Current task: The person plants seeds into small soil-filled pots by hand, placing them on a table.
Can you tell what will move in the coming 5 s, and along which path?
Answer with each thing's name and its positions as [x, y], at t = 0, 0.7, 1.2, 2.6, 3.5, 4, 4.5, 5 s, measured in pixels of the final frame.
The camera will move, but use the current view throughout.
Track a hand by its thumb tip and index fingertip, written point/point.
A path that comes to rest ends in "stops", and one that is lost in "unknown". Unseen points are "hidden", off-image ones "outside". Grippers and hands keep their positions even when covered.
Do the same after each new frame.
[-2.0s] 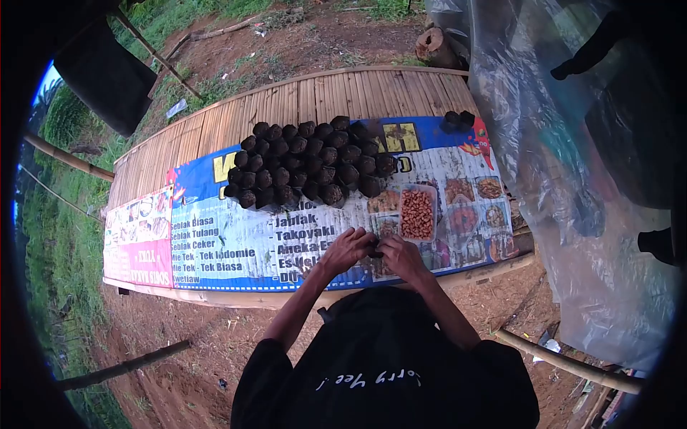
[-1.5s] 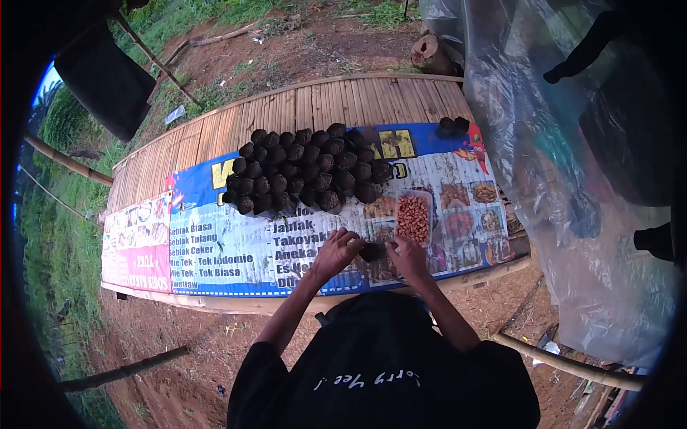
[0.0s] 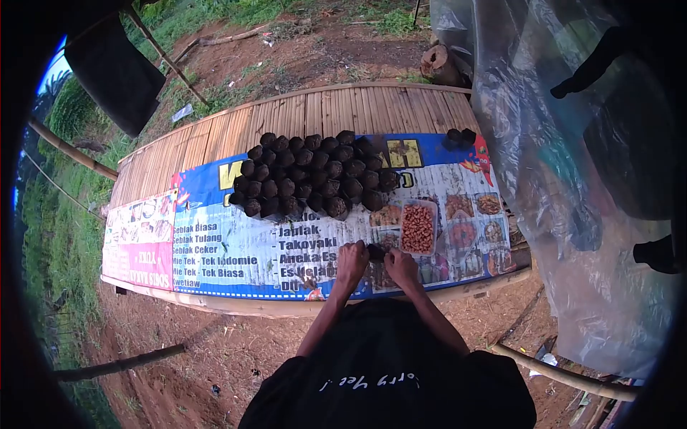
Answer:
small black soil-filled pot: [376, 252] [378, 254] [380, 257] [436, 144] [439, 136] stops
left hand: [365, 249]/[361, 252] [367, 249]/[364, 251] [369, 252]/[365, 253] [429, 140]/[424, 140] [415, 207]/[411, 203] [389, 243]/[384, 246] [377, 271]/[371, 262] [356, 284]/[349, 278]
right hand: [386, 254]/[390, 256] [386, 255]/[390, 257] [389, 258]/[393, 260] [442, 146]/[440, 153] [441, 226]/[444, 225] [408, 243]/[406, 239] [399, 183]/[405, 179] [394, 173]/[393, 174]

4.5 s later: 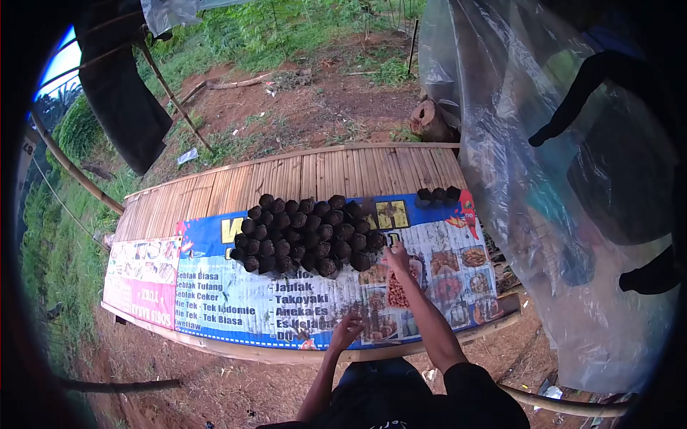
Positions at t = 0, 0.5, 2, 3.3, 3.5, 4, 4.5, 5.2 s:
small black soil-filled pot: [376, 241] [373, 242] [339, 315] [356, 300] [353, 301] [355, 303] [349, 308] [349, 308]
left hand: [365, 325]/[360, 317] [345, 336]/[340, 331] [336, 314]/[330, 305] [348, 301]/[344, 301] [343, 300]/[341, 301] [344, 303]/[341, 304] [341, 308]/[336, 310] [341, 324]/[335, 300]
right hand: [385, 244]/[392, 239] [381, 234]/[381, 235] [352, 310]/[353, 312] [365, 301]/[368, 302] [364, 300]/[366, 304] [364, 303]/[366, 306] [391, 309]/[394, 308] [382, 335]/[386, 331]

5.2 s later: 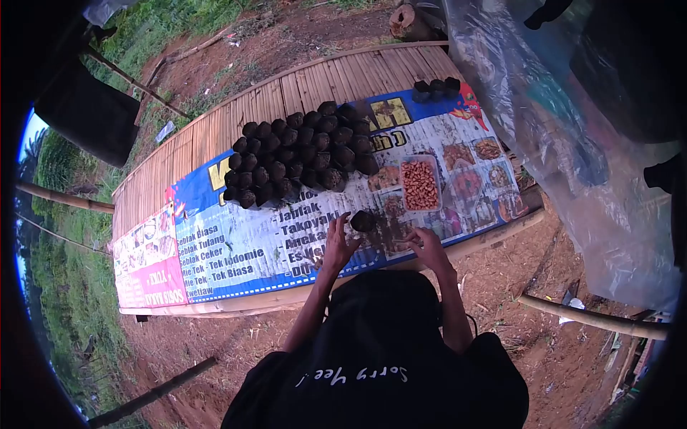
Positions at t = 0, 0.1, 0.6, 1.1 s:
right hand: [407, 246]/[410, 239] [398, 236]/[402, 231] [371, 221]/[370, 212] [367, 228]/[370, 223]

